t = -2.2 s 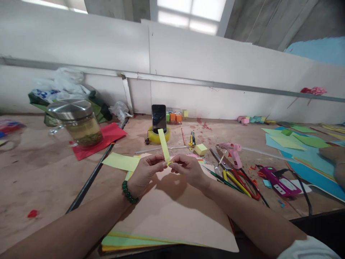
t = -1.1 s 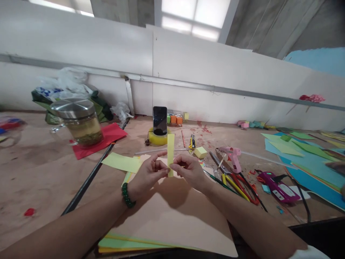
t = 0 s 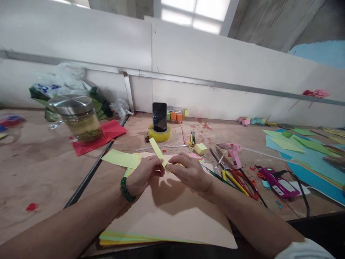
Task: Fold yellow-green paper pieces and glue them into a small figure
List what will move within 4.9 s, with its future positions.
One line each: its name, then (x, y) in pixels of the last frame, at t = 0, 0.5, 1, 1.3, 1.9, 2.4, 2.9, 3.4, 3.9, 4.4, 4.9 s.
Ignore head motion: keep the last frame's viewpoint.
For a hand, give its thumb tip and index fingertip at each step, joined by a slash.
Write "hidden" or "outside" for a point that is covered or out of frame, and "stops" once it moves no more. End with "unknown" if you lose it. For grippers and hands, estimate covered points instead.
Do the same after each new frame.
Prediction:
narrow yellow-green paper strip: (159, 153) (159, 149) (164, 147) (165, 147) (167, 145) (166, 146) (175, 148) (179, 148) (178, 152) (178, 153) (173, 184)
left hand: (168, 159)/(166, 164) (173, 162)/(168, 168) (170, 162)/(165, 165) (169, 162)/(167, 163) (170, 162)/(168, 162) (170, 161)/(167, 163) (171, 163)/(165, 170) (175, 166)/(169, 175) (172, 169)/(174, 175) (176, 167)/(172, 178) (171, 166)/(172, 176)
right hand: (173, 167)/(165, 170) (168, 166)/(166, 170) (166, 167)/(168, 169) (165, 163)/(170, 166) (164, 164)/(173, 165) (165, 163)/(169, 167) (166, 162)/(172, 168) (169, 161)/(174, 167) (169, 163)/(171, 168) (168, 165)/(169, 170) (172, 172)/(164, 172)

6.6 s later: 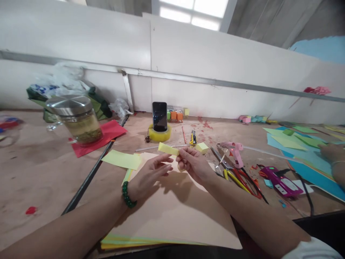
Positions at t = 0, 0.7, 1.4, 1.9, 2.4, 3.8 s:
narrow yellow-green paper strip: (169, 150) (180, 156) (176, 181) (173, 180) (169, 171) (168, 153)
left hand: (174, 163)/(175, 161) (171, 166)/(173, 175) (171, 167)/(170, 180) (174, 165)/(174, 176) (173, 165)/(172, 178) (172, 161)/(171, 172)
right hand: (179, 150)/(179, 156) (168, 166)/(170, 168) (174, 172)/(169, 174) (173, 174)/(168, 172) (173, 166)/(173, 167) (165, 165)/(171, 167)

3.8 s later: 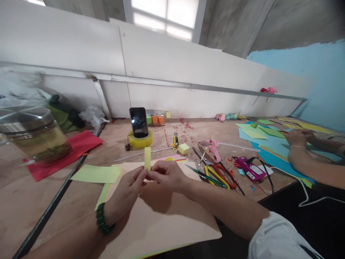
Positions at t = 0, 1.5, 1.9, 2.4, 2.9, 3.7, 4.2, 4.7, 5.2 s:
narrow yellow-green paper strip: (148, 160) (151, 183) (151, 182) (146, 179) (149, 176) (149, 183) (146, 174) (143, 165) (154, 167)
left hand: (152, 168)/(152, 180) (152, 170)/(152, 184) (151, 173)/(156, 178) (150, 171)/(150, 182) (151, 174)/(150, 187) (156, 175)/(154, 184) unknown
right hand: (145, 174)/(152, 174) (154, 179)/(143, 178) (157, 178)/(147, 178) (152, 180)/(148, 180) (149, 171)/(154, 176) (145, 172)/(149, 174) (144, 173)/(148, 173) (146, 171)/(149, 173) (150, 169)/(153, 172)

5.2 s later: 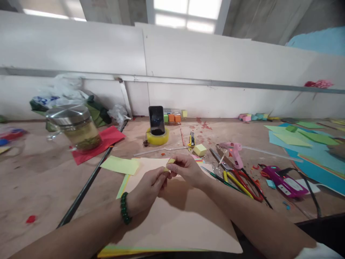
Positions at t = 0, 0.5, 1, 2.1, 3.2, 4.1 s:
narrow yellow-green paper strip: (170, 164) (169, 166) (167, 176) (166, 171) (167, 160) (166, 170)
left hand: (169, 171)/(169, 182) (166, 169)/(164, 183) (166, 171)/(164, 187) (166, 175)/(168, 185) (173, 173)/(172, 168) (166, 173)/(168, 184)
right hand: (166, 166)/(169, 170) (167, 167)/(168, 171) (169, 176)/(164, 180) (166, 170)/(167, 169) (168, 159)/(173, 164) (163, 170)/(166, 174)

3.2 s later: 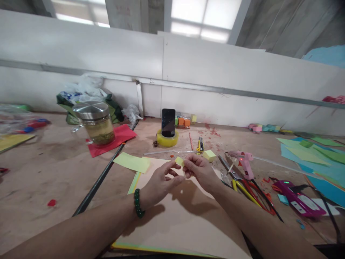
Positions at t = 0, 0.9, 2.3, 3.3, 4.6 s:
narrow yellow-green paper strip: (180, 162) (178, 171) (178, 173) hidden hidden
wide yellow-green paper piece: (132, 163) (132, 163) (132, 163) (132, 163) (191, 195)
left hand: (187, 175)/(184, 170) (178, 174)/(178, 185) (182, 175)/(179, 187) (164, 147)/(168, 154) (188, 196)/(194, 171)
right hand: (182, 160)/(185, 167) (177, 170)/(179, 175) (180, 171)/(179, 176) (173, 177)/(177, 180) (204, 194)/(192, 180)

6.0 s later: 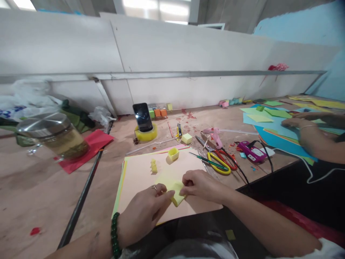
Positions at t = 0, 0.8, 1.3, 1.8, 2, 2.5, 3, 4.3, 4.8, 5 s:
wide yellow-green paper piece: (172, 189) (168, 187) (169, 186) (170, 187) (171, 186) (175, 189) (179, 193) (178, 194) stops
green utility knife: (210, 162) (210, 162) (210, 162) (210, 162) (210, 162) (210, 162) (205, 160) (202, 188) (206, 198) (206, 201)
left hand: (165, 201)/(176, 199) (165, 205)/(178, 202) (169, 205)/(180, 201) (170, 204)/(175, 205) (170, 203)/(176, 205) (162, 211)/(169, 218) (173, 191)/(172, 200) (172, 198)/(185, 191) (177, 203)/(191, 194) (176, 203)/(190, 194)
right hand: (181, 192)/(186, 192) (176, 188)/(182, 187) (181, 182)/(182, 179) (186, 191)/(182, 192) (188, 190)/(182, 192) (189, 196)/(186, 196) (213, 162)/(212, 162) (206, 187)/(206, 188) (211, 198)/(206, 196) (214, 199)/(207, 198)

